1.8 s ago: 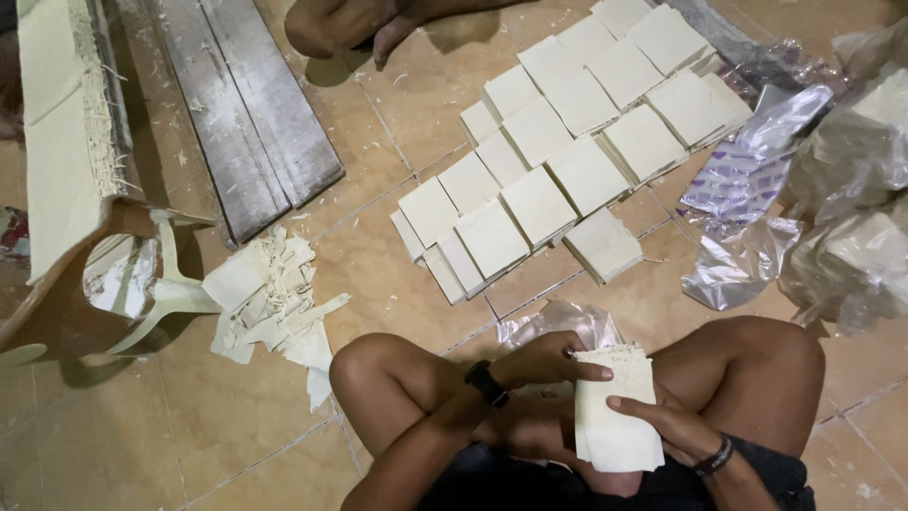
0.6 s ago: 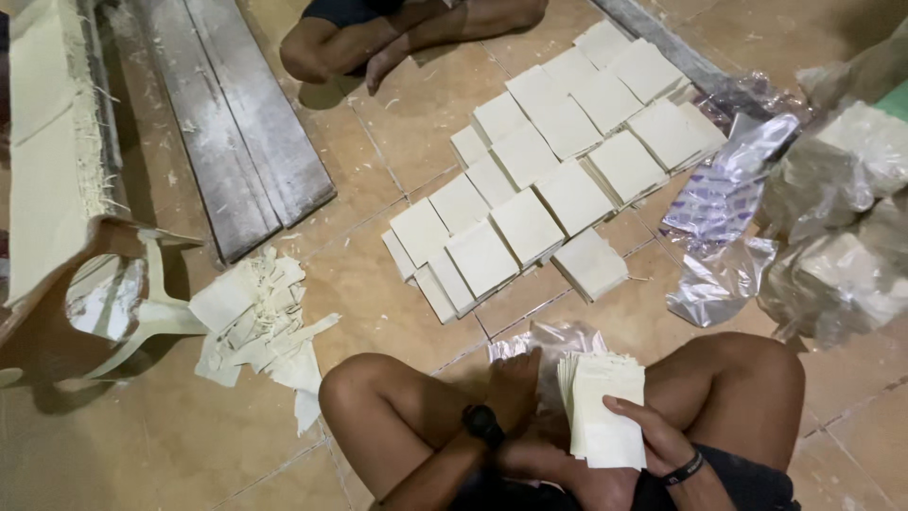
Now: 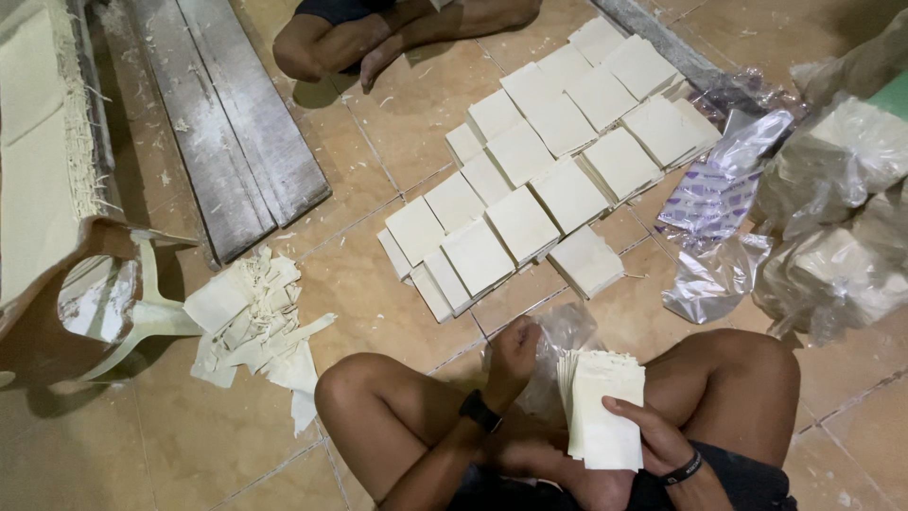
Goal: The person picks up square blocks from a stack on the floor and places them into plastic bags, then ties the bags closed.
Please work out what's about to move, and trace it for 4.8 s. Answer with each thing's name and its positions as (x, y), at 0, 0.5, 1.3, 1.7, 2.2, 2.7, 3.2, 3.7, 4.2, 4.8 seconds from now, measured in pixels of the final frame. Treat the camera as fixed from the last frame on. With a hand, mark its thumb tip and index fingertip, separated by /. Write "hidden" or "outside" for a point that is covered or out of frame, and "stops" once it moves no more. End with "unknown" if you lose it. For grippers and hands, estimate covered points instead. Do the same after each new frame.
stack of square dough sheets: (603, 409) (615, 400) (611, 389) (609, 395) (577, 393) (569, 376) (576, 370) (572, 348) (571, 346) (579, 376)
clear plastic bag: (553, 345) (535, 317) (553, 321) (551, 319) (557, 320) (534, 313) (528, 325) (536, 336) (562, 350) (579, 393)
left hand: (535, 332)/(531, 352) (555, 341)/(500, 309) (533, 324)/(527, 333) (531, 327)/(507, 299) (525, 346)/(530, 327) (546, 370)/(567, 350) (520, 369)/(522, 375) (523, 411)/(528, 392) (635, 431)/(602, 427) (586, 353)/(581, 341)
right hand: (608, 410)/(591, 394) (620, 402)/(600, 389) (620, 400)/(602, 392) (620, 398)/(597, 401) (586, 392)/(565, 400) (563, 372)/(548, 388) (577, 377)/(559, 381) (570, 355)/(564, 355) (573, 356)/(579, 364) (563, 394)/(575, 351)

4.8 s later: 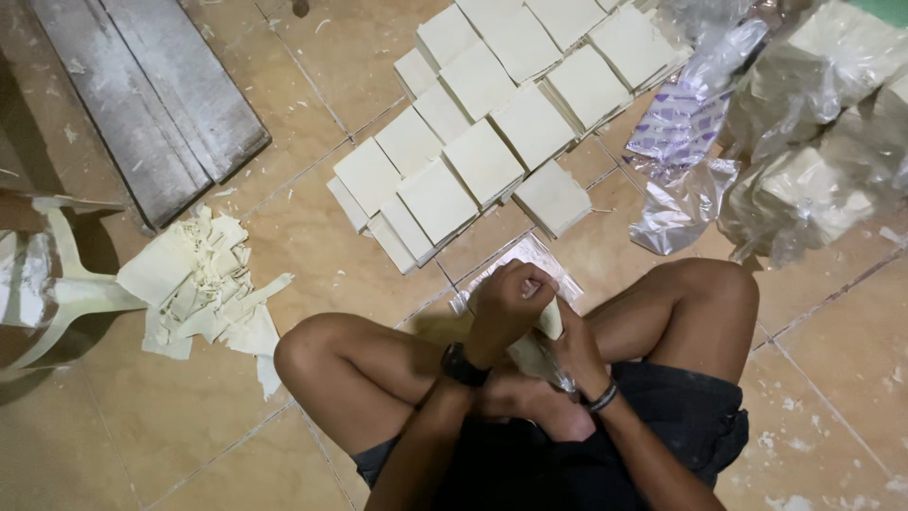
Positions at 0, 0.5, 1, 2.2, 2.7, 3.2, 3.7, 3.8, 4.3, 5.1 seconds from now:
stack of square dough sheets: (548, 318) (544, 307) (524, 278) (547, 288) (528, 257) (515, 255) (519, 257) (516, 256) (535, 248) (510, 245)
clear plastic bag: (546, 338) (540, 324) (520, 284) (551, 297) (533, 272) (519, 269) (533, 267) (533, 265) (535, 251) (516, 245)
left hand: (553, 297)/(547, 286) (536, 319)/(536, 284) (561, 300)/(564, 311) (579, 390)/(576, 392) (543, 360)/(541, 366) (526, 364)/(520, 365) (545, 303)/(544, 299) (544, 282)/(547, 274) (516, 239)/(522, 227) (518, 242)/(525, 233)
right hand: (531, 338)/(542, 293) (541, 330)/(548, 292) (555, 327)/(551, 302) (569, 299)/(571, 272) (557, 244)/(533, 243) (547, 262)/(532, 256) (574, 304)/(592, 286) (581, 303)/(588, 296) (558, 257)/(546, 256) (549, 232)/(543, 217)

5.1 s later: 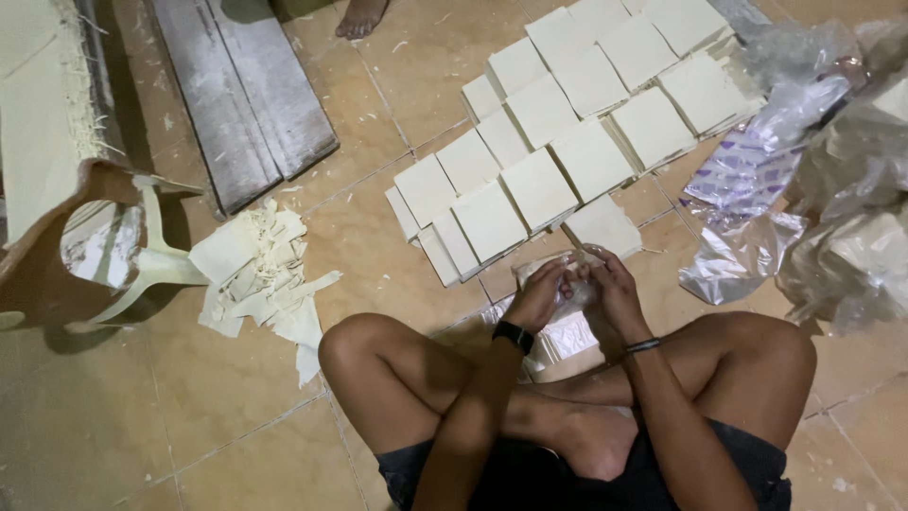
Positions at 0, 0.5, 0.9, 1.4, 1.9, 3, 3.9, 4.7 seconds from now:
left hand: (564, 274)/(572, 265) (570, 275)/(563, 269) (577, 280)/(580, 275) (577, 282)/(580, 283) (580, 282)/(582, 283) (562, 309)/(555, 326) (577, 282)/(582, 291) (586, 296)/(586, 299)
right hand: (597, 269)/(592, 253) (578, 282)/(586, 270) (575, 281)/(575, 275) (582, 278)/(582, 273) (578, 303)/(577, 297) (597, 272)/(591, 284) (603, 291)/(595, 296) (592, 295)/(587, 279)

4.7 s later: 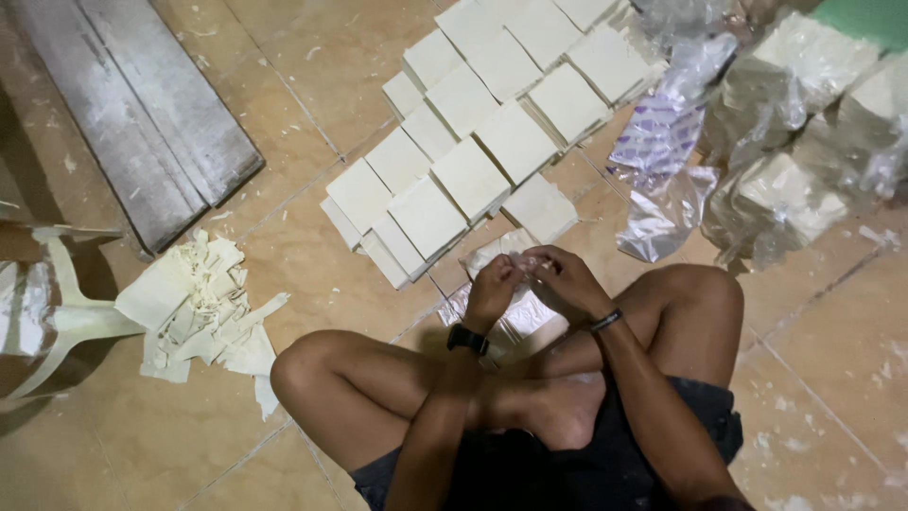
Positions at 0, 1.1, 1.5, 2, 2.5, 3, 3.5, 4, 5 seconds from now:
left hand: (529, 276)/(530, 278) (520, 273)/(524, 278) (513, 273)/(520, 276) (517, 273)/(524, 274) (522, 287)/(525, 294) (550, 324)/(541, 312) (528, 295)/(526, 293) (531, 292)/(523, 298) (512, 264)/(489, 287)
right hand: (535, 273)/(528, 258) (550, 266)/(544, 267) (526, 277)/(525, 271) (540, 288)/(535, 288) (534, 293)/(526, 294) (528, 288)/(530, 296) (534, 295)/(535, 298) (537, 300)/(532, 298) (523, 273)/(541, 278)

